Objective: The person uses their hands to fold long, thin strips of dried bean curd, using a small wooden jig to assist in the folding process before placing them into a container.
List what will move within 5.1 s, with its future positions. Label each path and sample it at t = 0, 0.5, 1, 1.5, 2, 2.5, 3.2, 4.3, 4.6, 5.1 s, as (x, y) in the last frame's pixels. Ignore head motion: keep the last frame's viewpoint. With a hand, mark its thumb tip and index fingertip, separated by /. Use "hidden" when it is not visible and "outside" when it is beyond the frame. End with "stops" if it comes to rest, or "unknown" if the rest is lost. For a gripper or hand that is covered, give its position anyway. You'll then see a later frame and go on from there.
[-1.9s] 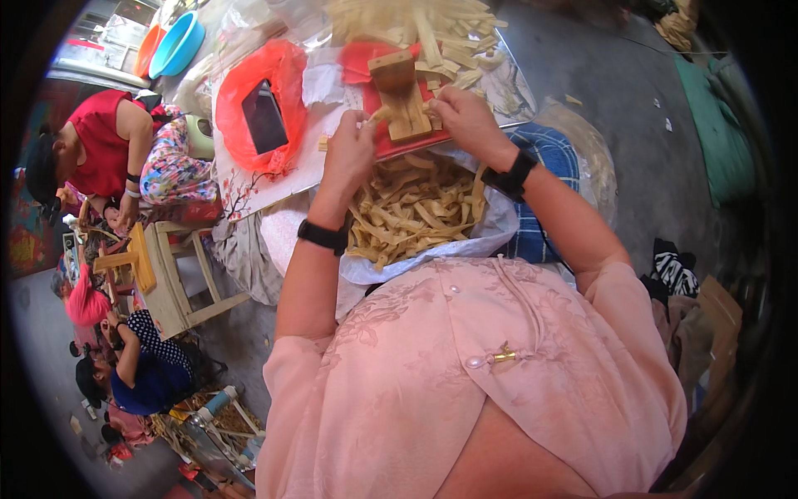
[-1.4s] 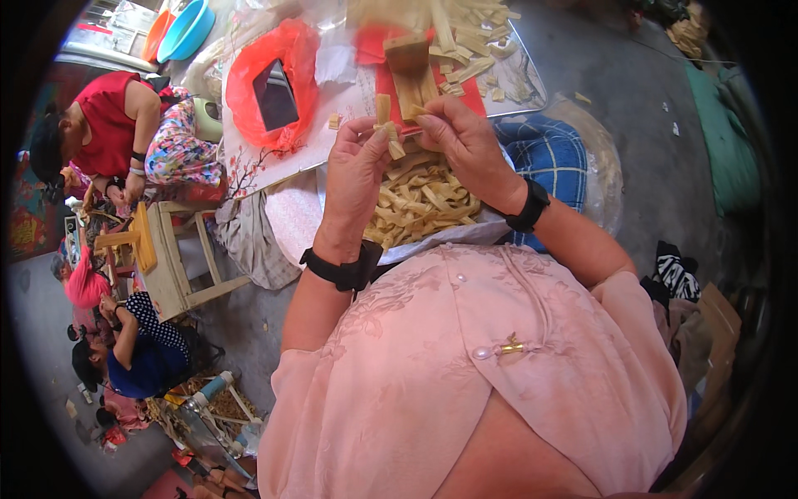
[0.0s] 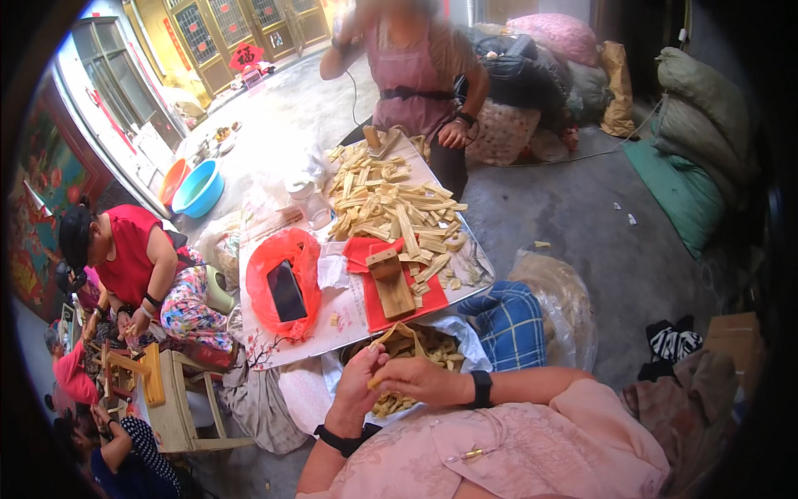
long dried bean curd strip: (378, 378) (389, 353) (385, 356) (394, 339) (406, 329) (408, 333) (395, 285) (393, 340) (401, 327) (390, 344)
left hand: (380, 348)/(394, 349) (372, 357)/(373, 342) (384, 360)/(388, 353) (391, 355)/(395, 342) (380, 342)/(378, 336) (393, 345)/(394, 331) (386, 293)/(385, 291) (389, 335)/(396, 337) (391, 342)/(395, 338) (395, 351)/(411, 351)
right hand: (389, 393)/(381, 389) (388, 347)/(384, 355) (402, 373)/(409, 367) (409, 349)/(410, 349) (443, 290)/(446, 304) (418, 321)/(422, 324) (411, 280)/(414, 284) (407, 351)/(404, 361) (409, 333)/(403, 333) (397, 348)/(391, 350)

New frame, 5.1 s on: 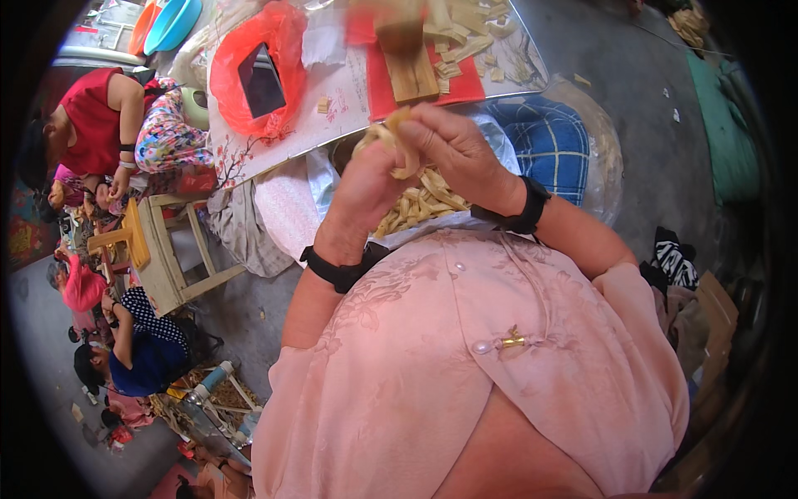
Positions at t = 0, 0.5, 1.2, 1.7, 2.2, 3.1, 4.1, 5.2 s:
long dried bean curd strip: (394, 137) (400, 150) (405, 116) (418, 114) (400, 138) (417, 81) (390, 141) (417, 109)
left hand: (400, 149)/(421, 151) (382, 147)/(392, 124) (401, 128)/(406, 119) (380, 134)/(377, 121) (397, 137)/(394, 133) (398, 87)/(393, 84) (413, 160)/(424, 161) (410, 123)/(418, 113)
right hand: (405, 143)/(396, 145) (407, 133)/(404, 156) (426, 119)/(410, 127) (455, 97)/(453, 114) (411, 138)/(412, 136) (441, 72)/(448, 82) (400, 158)/(398, 154) (437, 136)/(417, 135)

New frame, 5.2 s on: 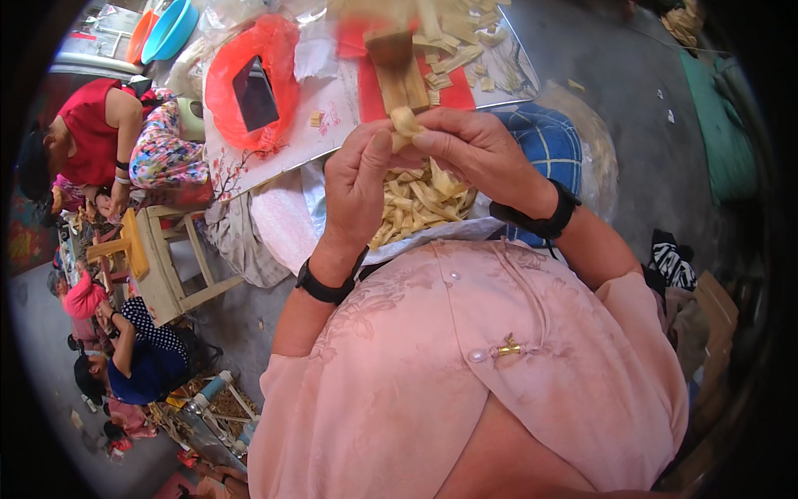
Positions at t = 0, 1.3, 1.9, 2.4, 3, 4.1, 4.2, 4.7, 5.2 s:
long dried bean curd strip: (405, 125) (399, 108) (418, 97) (407, 142) (390, 171) (404, 132) (401, 131) (407, 132) (406, 159)
left hand: (399, 139)/(407, 128) (390, 109)/(396, 106) (384, 113)/(381, 109) (387, 154)/(414, 152) (377, 169)/(381, 140) (401, 149)/(402, 131) (404, 147)/(403, 130) (394, 151)/(390, 127) (389, 155)/(393, 143)
right hand: (425, 151)/(406, 151) (428, 103)/(435, 112) (435, 89)/(442, 96) (385, 207)/(386, 196) (399, 144)/(400, 161) (425, 129)/(431, 129) (424, 127)/(431, 128) (429, 118)/(435, 123) (412, 165)/(420, 180)

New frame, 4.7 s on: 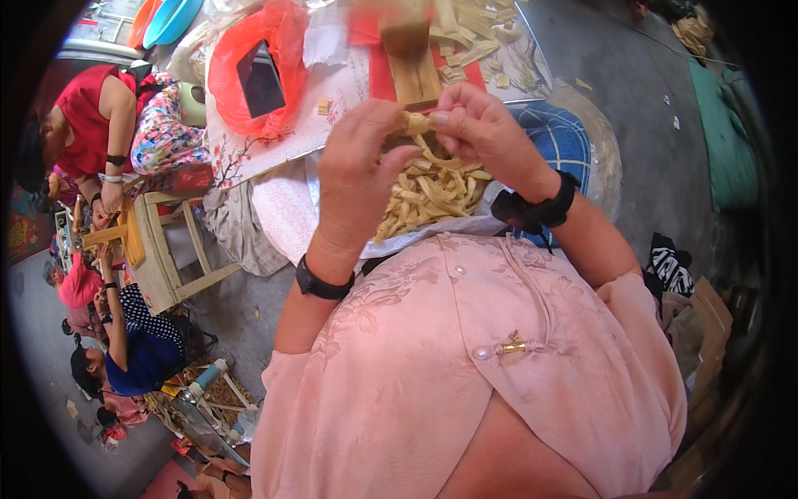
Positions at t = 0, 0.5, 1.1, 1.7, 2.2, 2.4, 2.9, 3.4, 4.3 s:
long dried bean curd strip: (418, 126) (415, 153) (411, 83) (436, 79) (462, 136) (531, 123) (374, 205) (461, 154) (429, 142)
left hand: (404, 145)/(401, 119) (397, 147)/(402, 135) (395, 84)/(399, 84) (390, 120)/(385, 112) (454, 164)/(451, 150) (459, 169)/(457, 166) (335, 106)/(364, 104) (438, 169)/(480, 184) (401, 150)/(413, 130)
right hand: (441, 112)/(447, 118) (422, 160)/(429, 176) (434, 79)/(445, 95) (446, 86)/(453, 90) outside/(442, 13) (618, 109)/(497, 102) (509, 307)/(504, 238) (469, 190)/(461, 175) (447, 118)/(438, 134)

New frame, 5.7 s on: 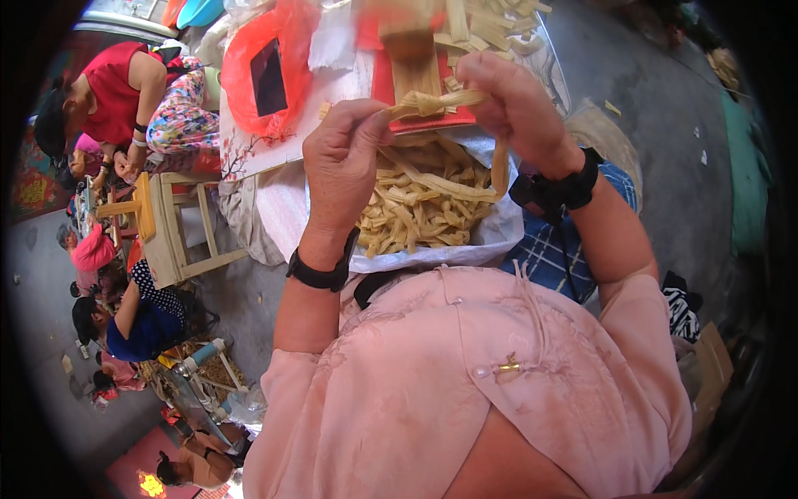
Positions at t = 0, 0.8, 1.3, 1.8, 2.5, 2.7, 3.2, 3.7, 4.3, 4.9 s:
long dried bean curd strip: (436, 105) (413, 96) (412, 77) (399, 141) (426, 143) (425, 141) (413, 140) (411, 141) (420, 121) (413, 120)
left hand: (387, 120)/(392, 116) (406, 107)/(413, 98) (396, 76)/(400, 77) (420, 153)/(439, 166) (429, 151)/(435, 132) (412, 166)/(422, 147) (409, 142)/(409, 126) (405, 139)/(410, 128) (396, 135)/(391, 118) (391, 126)/(394, 117)
right hand: (475, 68)/(463, 85) (435, 91)/(436, 90) (429, 70)/(433, 75) (421, 145)/(422, 133) (433, 142)/(426, 135) (425, 121)/(426, 125) (433, 139)/(422, 152) (427, 144)/(413, 154) (450, 101)/(453, 108) (426, 127)/(432, 140)

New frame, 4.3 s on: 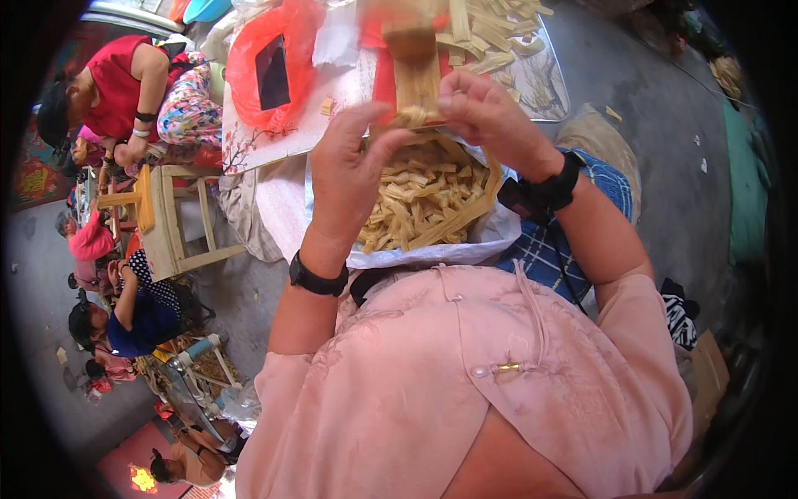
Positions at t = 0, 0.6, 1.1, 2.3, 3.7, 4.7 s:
long dried bean curd strip: (418, 117) (412, 117) (414, 78) (423, 132) (403, 130) (402, 149)
left hand: (394, 130)/(390, 114) (390, 123)/(393, 114) (395, 78)/(402, 77) (424, 145)/(438, 138) (397, 142)/(402, 136) (390, 149)/(386, 146)
right hand: (447, 98)/(451, 105) (424, 123)/(429, 137) (434, 74)/(441, 87) (433, 117)/(425, 115) (425, 136)/(419, 145) (415, 154)/(420, 162)

